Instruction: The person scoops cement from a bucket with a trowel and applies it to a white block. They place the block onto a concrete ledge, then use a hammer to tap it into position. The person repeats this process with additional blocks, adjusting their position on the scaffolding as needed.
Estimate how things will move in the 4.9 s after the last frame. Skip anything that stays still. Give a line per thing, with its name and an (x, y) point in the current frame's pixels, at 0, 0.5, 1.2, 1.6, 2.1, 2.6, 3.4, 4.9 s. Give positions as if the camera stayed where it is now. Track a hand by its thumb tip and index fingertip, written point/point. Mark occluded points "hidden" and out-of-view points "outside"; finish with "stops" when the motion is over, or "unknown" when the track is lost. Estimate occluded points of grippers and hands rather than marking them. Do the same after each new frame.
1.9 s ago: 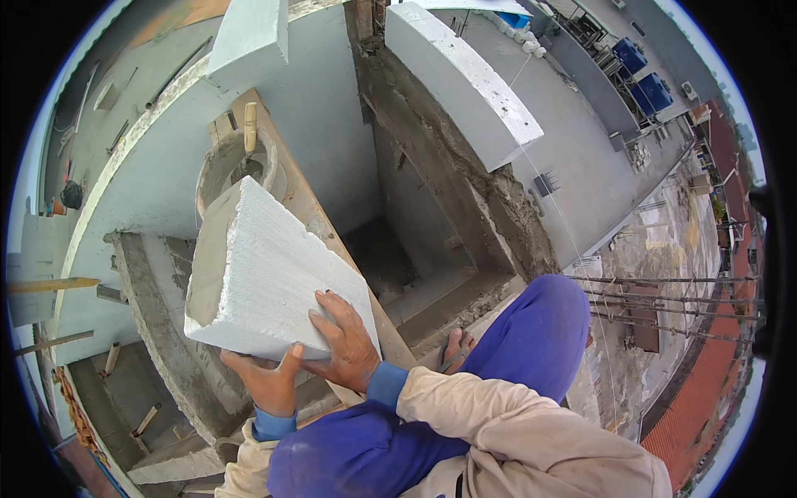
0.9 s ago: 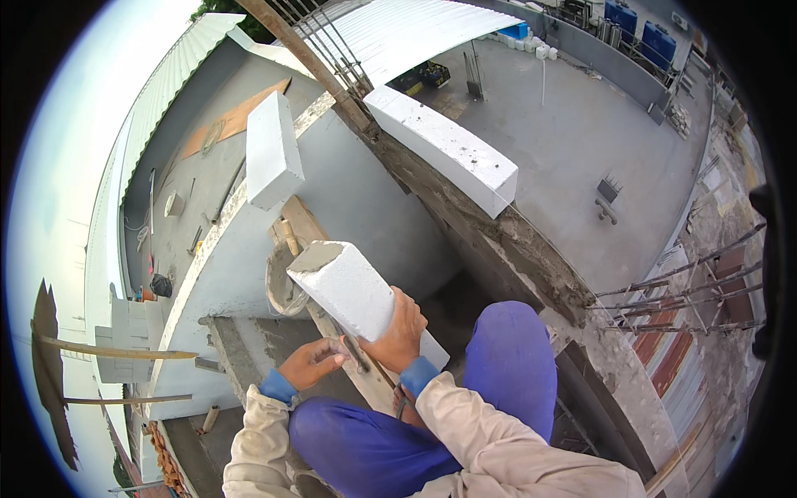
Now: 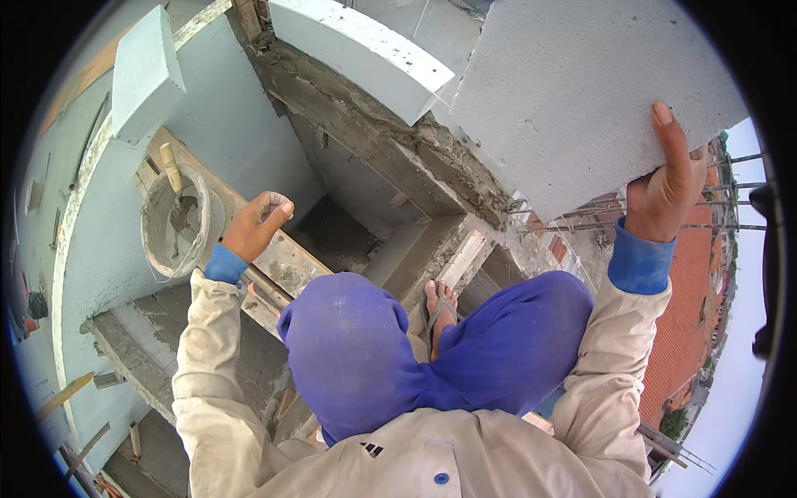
white block with mortar on one end: (585, 100) (558, 59) (514, 111) (516, 115) (501, 123) (484, 136) (472, 140) (476, 143)
left hand: (288, 205)/(286, 206) (362, 81)/(355, 69) (403, 64)/(407, 48) (403, 63)/(407, 48) (408, 63)/(410, 45) (407, 63)/(408, 45) (402, 60)/(406, 43) (442, 100)/(431, 59)
right hand: (632, 117)/(658, 93) (572, 60)/(616, 53) (534, 117)/(556, 81) (530, 118)/(550, 83) (519, 129)/(532, 86) (504, 146)/(517, 98) (478, 161)/(504, 113) (514, 196)/(532, 152)

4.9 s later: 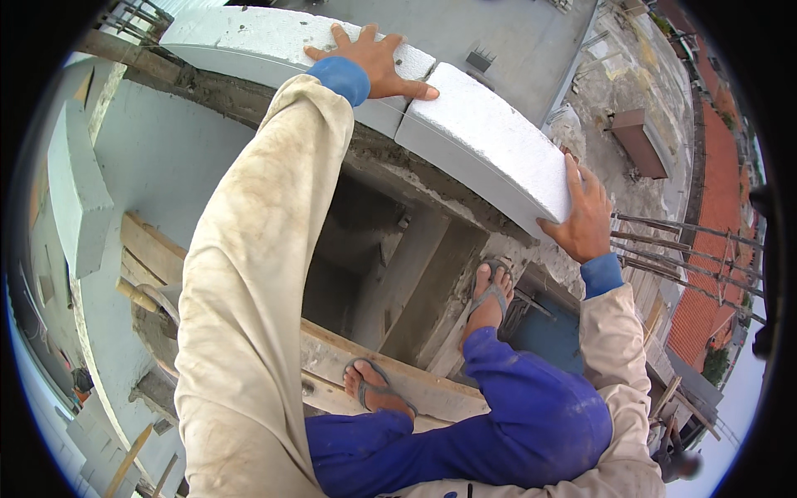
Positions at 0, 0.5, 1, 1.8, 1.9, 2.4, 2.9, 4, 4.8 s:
white block with mortar on one end: (488, 147) (485, 149) (510, 156) stops
claw hammer with orange and black grip: hidden hidden (255, 359) (255, 359) (240, 356) (616, 179) (512, 172) (539, 163) (551, 270)
left hand: (427, 97)/(396, 35) (434, 97)/(401, 37) (447, 68)/(427, 28) (444, 98)/(406, 40) (442, 96)/(403, 39) (430, 97)/(395, 37) (424, 92)/(394, 35) (415, 88)/(385, 33) (402, 84)/(378, 34)
right hand: (547, 219)/(570, 158) (548, 220)/(570, 156) (373, 317)/(346, 291) (280, 387)/(275, 370) (309, 378)/(303, 358) (570, 254)/(591, 220) (526, 222)/(542, 189) (539, 224)/(550, 188) (562, 293)/(567, 273)

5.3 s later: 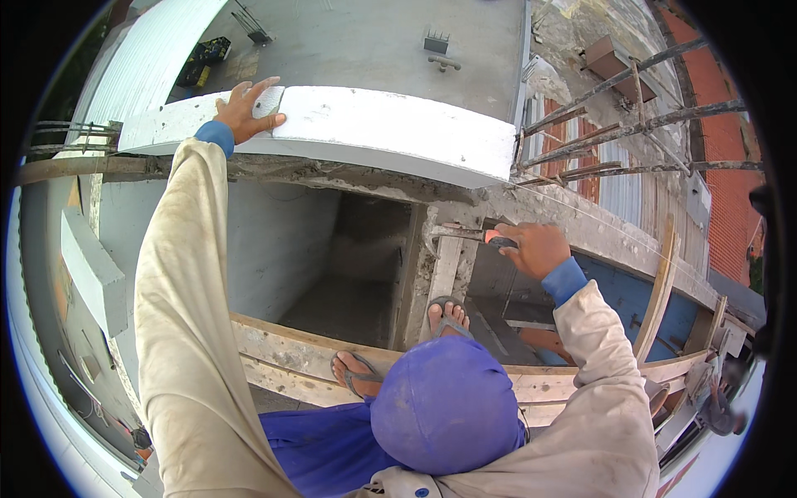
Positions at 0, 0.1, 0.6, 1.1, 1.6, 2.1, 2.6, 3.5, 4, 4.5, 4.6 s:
claw hammer with orange and black grip: (478, 234) (477, 215) (451, 209) (438, 215) (500, 189) (444, 162) (355, 138) (386, 50) (401, 234) (334, 81) (308, 64)
left hand: (285, 121)/(273, 82) (286, 123)/(283, 86) (288, 119)/(289, 87) (281, 122)/(284, 92) (279, 124)/(280, 91) (292, 117)/(283, 76) (296, 112)/(283, 79) (295, 127)/(285, 92) (289, 131)/(274, 94) (247, 115)/(245, 95) (245, 115)/(243, 95)
right hand: (507, 248)/(505, 224) (504, 240)/(503, 216) (481, 231)/(479, 207) (466, 242)/(465, 216) (514, 230)/(518, 217) (463, 200)/(461, 185) (374, 167)/(380, 150) (402, 83)/(412, 87) (419, 265)/(415, 248) (348, 110)/(356, 94) (319, 86)/(326, 71)

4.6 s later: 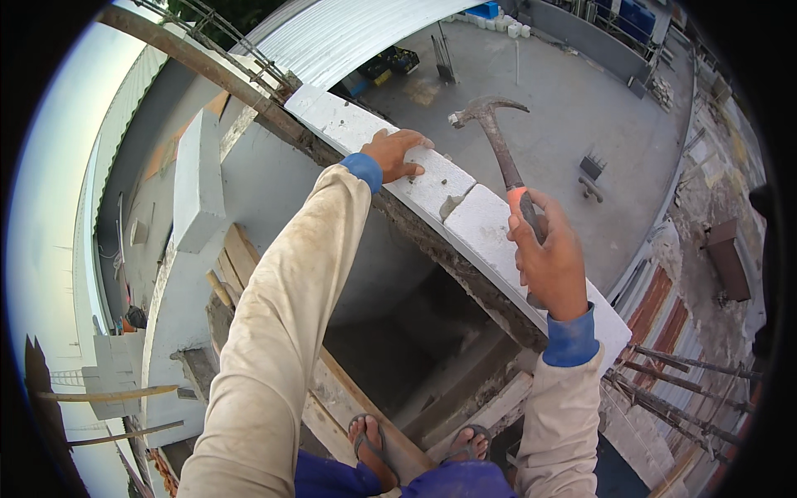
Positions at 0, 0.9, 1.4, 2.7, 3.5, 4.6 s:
claw hammer with orange and black grip: (511, 177) (372, 99) (366, 100) (521, 408) (555, 351) (625, 305)
left hand: (422, 170)/(429, 148) (431, 186)/(431, 145) (430, 181)/(425, 149) (459, 210)/(427, 145) (444, 205)/(417, 139) (454, 200)/(430, 137)
right hand: (514, 217)/(524, 200) (370, 96)/(370, 107) (365, 102)/(367, 113) (511, 445)/(532, 424) (546, 397)/(566, 373) (627, 328)/(635, 318)

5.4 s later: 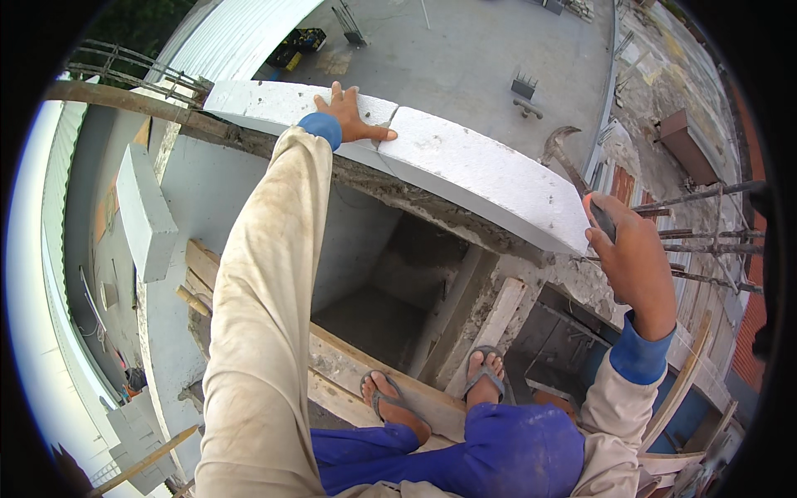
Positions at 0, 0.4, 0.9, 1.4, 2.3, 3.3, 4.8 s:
claw hammer with orange and black grip: (579, 184) (577, 192) (550, 238) (562, 331) (565, 302) (456, 278) (464, 300)
left hand: (394, 140)/(351, 90) (394, 140)/(364, 93) (395, 135)/(365, 87) (378, 131)/(357, 87) (383, 132)/(358, 88) (398, 138)/(367, 92) (310, 104)/(305, 86)
right hand: (595, 231)/(597, 202) (589, 240)/(593, 206) (557, 289)/(571, 260) (551, 364)/(556, 346) (550, 327)/(558, 317) (482, 303)/(482, 284) (490, 318)/(491, 304)

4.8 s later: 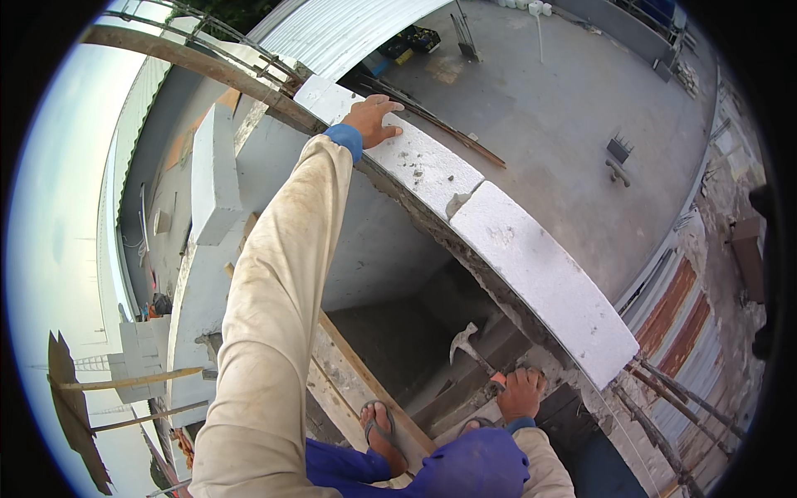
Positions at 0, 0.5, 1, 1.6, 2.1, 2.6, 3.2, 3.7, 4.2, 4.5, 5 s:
claw hammer with orange and black grip: (487, 367) (488, 372) (488, 373) (476, 355) (328, 100) (322, 99) (325, 100) (335, 97) (380, 145) (489, 354) (489, 380)
left hand: (400, 132)/(400, 111) (388, 134)/(381, 107) (388, 134)/(380, 106) (384, 129)/(361, 108) (369, 132)/(356, 122) (365, 138)/(360, 123) (366, 137)/(355, 120) (365, 135)/(356, 119) (360, 134)/(350, 120) (373, 131)/(347, 118) (379, 134)/(343, 118)
right hand: (503, 392)/(509, 381) (504, 394)/(510, 383) (508, 393)/(511, 384) (473, 382)/(488, 368) (344, 123)/(363, 114) (325, 107)/(347, 126) (329, 107)/(347, 124) (340, 111)/(357, 121) (383, 192)/(404, 185) (488, 378)/(501, 378) (497, 397)/(504, 391)

